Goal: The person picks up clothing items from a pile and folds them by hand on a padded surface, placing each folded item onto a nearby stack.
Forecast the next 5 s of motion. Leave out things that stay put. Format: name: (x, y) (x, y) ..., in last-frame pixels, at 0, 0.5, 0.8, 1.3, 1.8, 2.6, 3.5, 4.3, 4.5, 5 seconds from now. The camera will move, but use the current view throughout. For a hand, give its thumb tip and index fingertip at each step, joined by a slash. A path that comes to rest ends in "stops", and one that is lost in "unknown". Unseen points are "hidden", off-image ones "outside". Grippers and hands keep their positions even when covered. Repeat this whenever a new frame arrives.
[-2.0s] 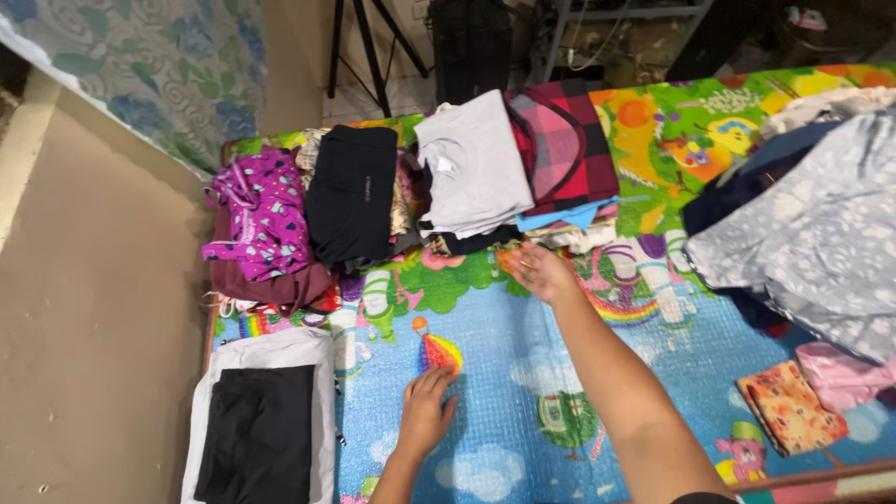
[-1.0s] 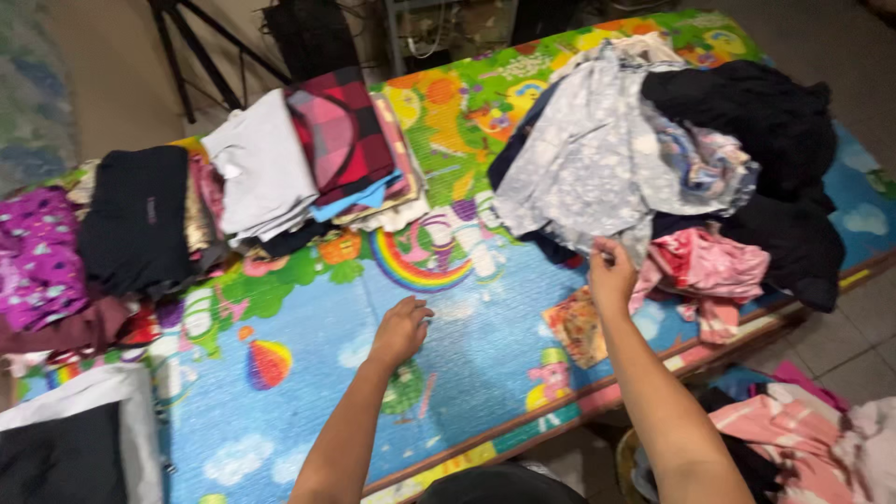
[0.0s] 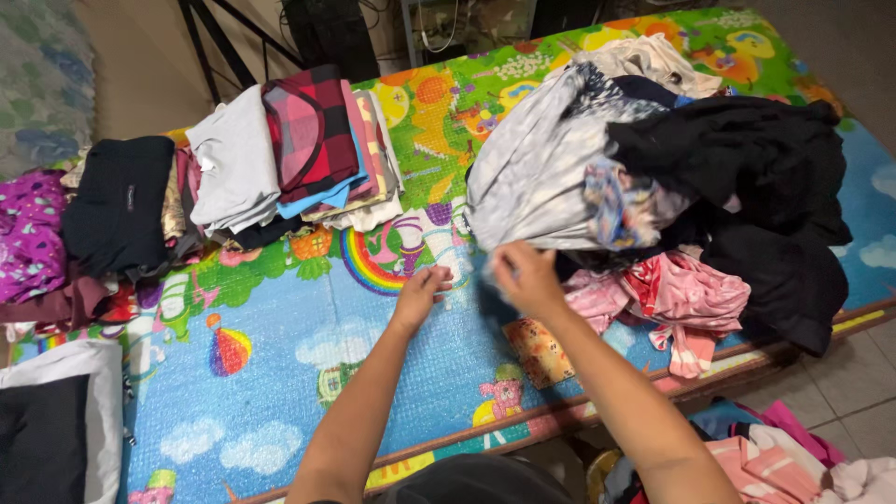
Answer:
navy floral shorts: (539, 171) (524, 220) (409, 277) (368, 317) (358, 327) (328, 353) (342, 349) (284, 372) (291, 378) (340, 339)
left hand: (441, 270)/(449, 271) (469, 264)/(461, 253) (348, 309)/(335, 305) (341, 352)/(339, 346) (330, 365)/(321, 360) (242, 341)/(259, 337) (203, 435)/(210, 420) (288, 407)/(296, 438) outside (311, 491)/(326, 462)
right hand: (496, 263)/(498, 264) (454, 337)/(449, 329) (485, 315)/(479, 302) (405, 310)/(429, 259) (337, 417)/(319, 390) (258, 415)/(260, 408) (312, 305)/(303, 298) (277, 336)/(266, 331) (322, 312)/(305, 306) (324, 281)/(300, 278)

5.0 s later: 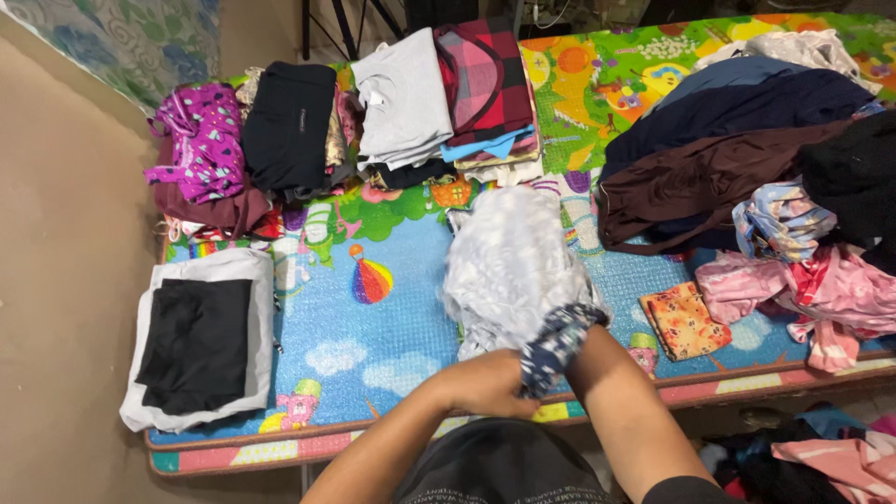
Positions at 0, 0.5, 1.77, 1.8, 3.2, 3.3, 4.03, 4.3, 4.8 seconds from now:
navy floral shorts: (521, 283) (541, 315) (538, 280) (543, 273) (529, 331) (541, 332) (480, 305) (502, 290) (526, 298)
left hand: (534, 409)/(541, 387) (563, 404)/(575, 382) (503, 339)/(519, 338) (499, 340)/(512, 336) (541, 426)/(562, 406) (531, 440)/(554, 423) (353, 300)/(367, 300) (377, 284)/(391, 283) (492, 266)/(506, 264)
right hand: (534, 222)/(496, 218) (518, 243)/(481, 253) (539, 297)/(574, 252) (554, 283)/(609, 228) (469, 273)/(453, 267) (489, 249)/(472, 247) (590, 235)/(569, 241) (631, 209)/(641, 180) (528, 268)/(517, 236)

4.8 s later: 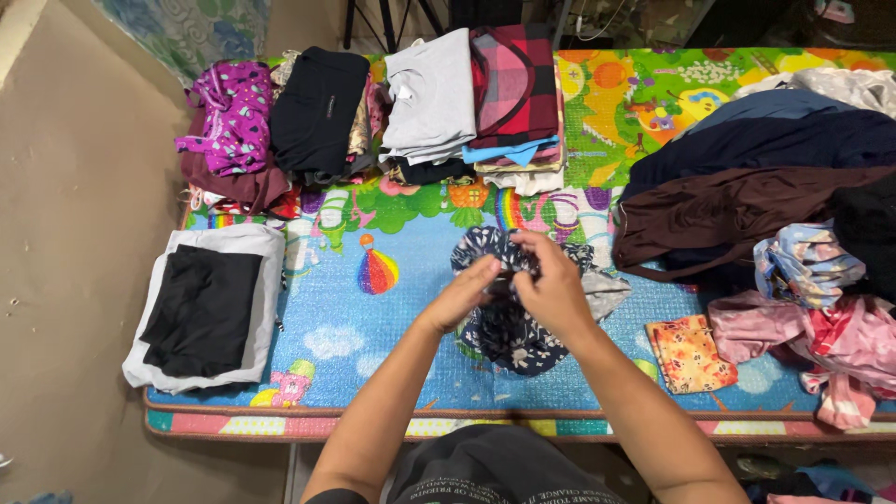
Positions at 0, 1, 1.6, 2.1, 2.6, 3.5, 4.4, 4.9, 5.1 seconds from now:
navy floral shorts: (521, 301) (486, 271) (482, 251) (498, 271) (525, 278) (537, 172) (459, 296) (463, 297) (467, 298)
left hand: (492, 266)/(507, 266) (422, 254)/(431, 245) (341, 187)/(342, 170) (364, 221)/(384, 204) (360, 256)/(343, 234) (340, 158)/(347, 121) (399, 359)/(407, 349) (455, 400)/(465, 384) (457, 401)/(465, 389)
right hand: (525, 271)/(517, 238) (647, 255)/(621, 245) (664, 220)/(633, 221) (624, 250)/(637, 232) (699, 266)/(708, 247) (747, 138)/(749, 131) (567, 298)/(565, 294) (586, 267)/(604, 250) (607, 256)/(617, 247)

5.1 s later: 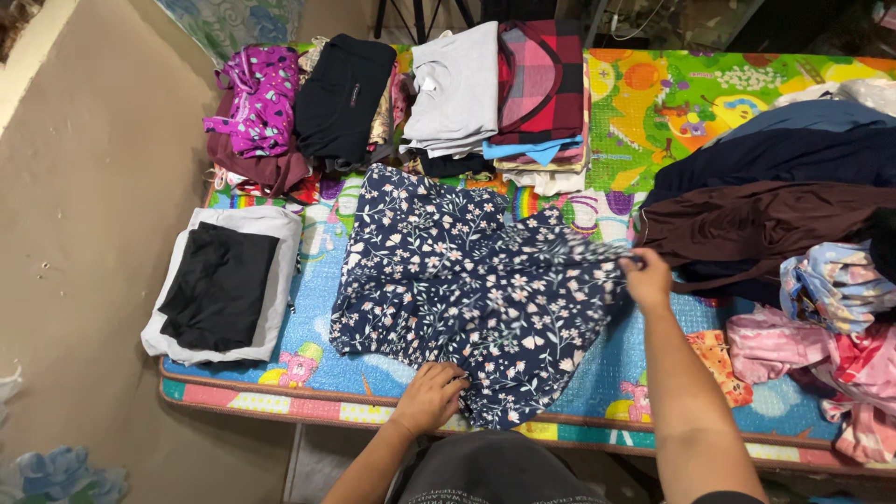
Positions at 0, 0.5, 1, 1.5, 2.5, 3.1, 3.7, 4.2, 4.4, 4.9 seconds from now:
navy floral shorts: (473, 294) (476, 294) (473, 291) (477, 292) (452, 281) (413, 275) (430, 275) (419, 322) stops
left hand: (456, 397)/(464, 385) (448, 403)/(448, 383) (466, 421)/(467, 406) (460, 422)/(458, 411) (389, 376)/(387, 355) (353, 350)/(343, 345) (370, 352)/(365, 359) (299, 327)/(291, 325) (305, 328)/(291, 330) (305, 329)/(292, 332)
right hand: (619, 260)/(631, 251) (632, 279)/(630, 274) (610, 293)/(628, 291) (623, 279)/(638, 280) (527, 195)/(522, 169) (433, 206)/(425, 184) (510, 251)/(503, 235) (533, 343)/(544, 353) (542, 342)/(573, 344) (477, 278)/(492, 280)

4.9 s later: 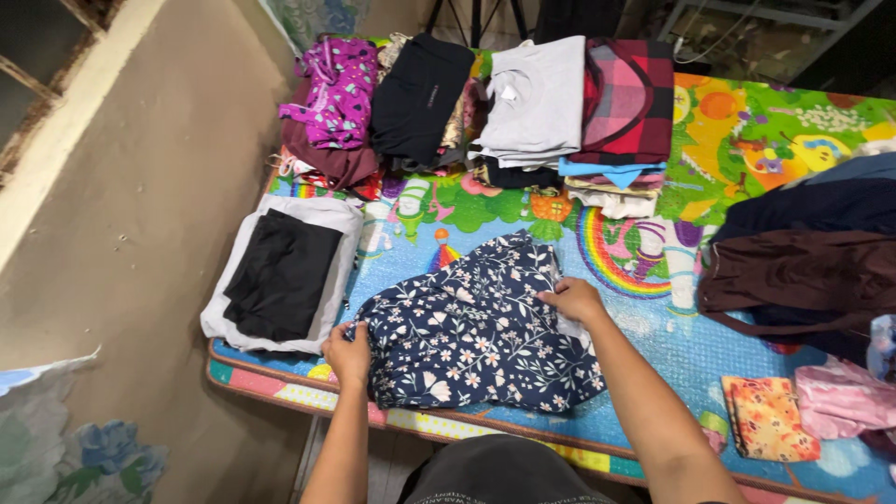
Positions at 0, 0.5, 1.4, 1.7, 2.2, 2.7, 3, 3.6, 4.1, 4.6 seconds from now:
navy floral shorts: (479, 332) (487, 325) (484, 325) (484, 325) (484, 324) (478, 327) (483, 322) (514, 226) (551, 257) (594, 213)
left hand: (362, 323)/(347, 324) (366, 330)/(355, 329) (363, 319)/(361, 325) (365, 325)/(361, 328) (365, 326)/(360, 329) (366, 329)/(360, 331) (370, 342)/(361, 342) (330, 280)/(321, 274) (387, 235)/(388, 211) (425, 258)/(435, 251)
right hand: (541, 294)/(554, 299) (574, 239)/(571, 223) (547, 270)/(530, 238) (548, 249)/(542, 238) (539, 256)/(540, 243) (518, 239)/(523, 237) (529, 226)/(530, 222) (711, 212)/(712, 204) (698, 192)/(705, 158) (787, 233)/(785, 233)

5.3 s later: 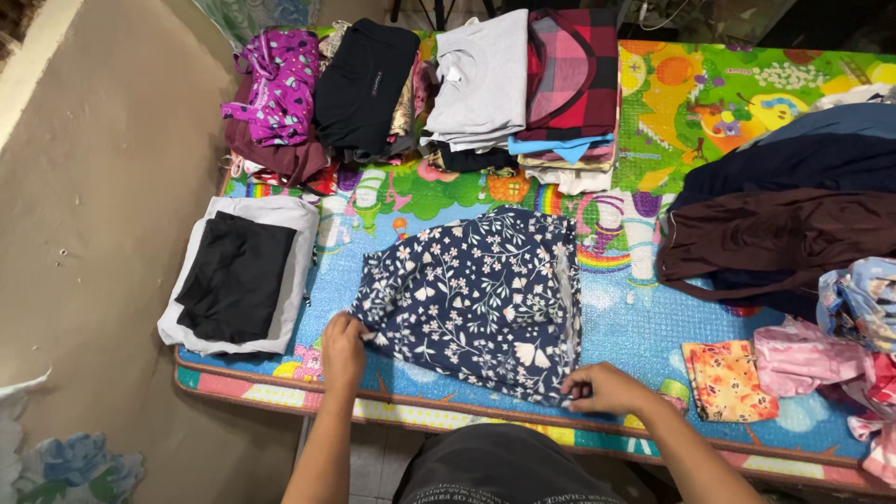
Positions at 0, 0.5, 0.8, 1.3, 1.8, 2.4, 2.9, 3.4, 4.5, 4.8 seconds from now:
navy floral shorts: (479, 301) (477, 301) (479, 302) (482, 300) (483, 305) (484, 303) (486, 302) (479, 298) (471, 295) (504, 296)
left hand: (358, 335)/(365, 331) (491, 370)/(501, 361) (532, 404)/(542, 389) (548, 395)/(550, 385) (554, 403)/(574, 389) (566, 416)/(573, 408) (508, 332)/(511, 321) (444, 334)/(420, 262) (383, 285)/(395, 260) (446, 287)/(455, 241)
right hand: (571, 410)/(565, 396) (575, 253)/(570, 251) (559, 235)/(561, 240) (577, 215)/(585, 216) (571, 233)/(570, 206) (574, 237)/(573, 213) (579, 237)/(592, 212) (497, 324)/(512, 286) (507, 322)/(520, 291) (514, 287)/(518, 274)

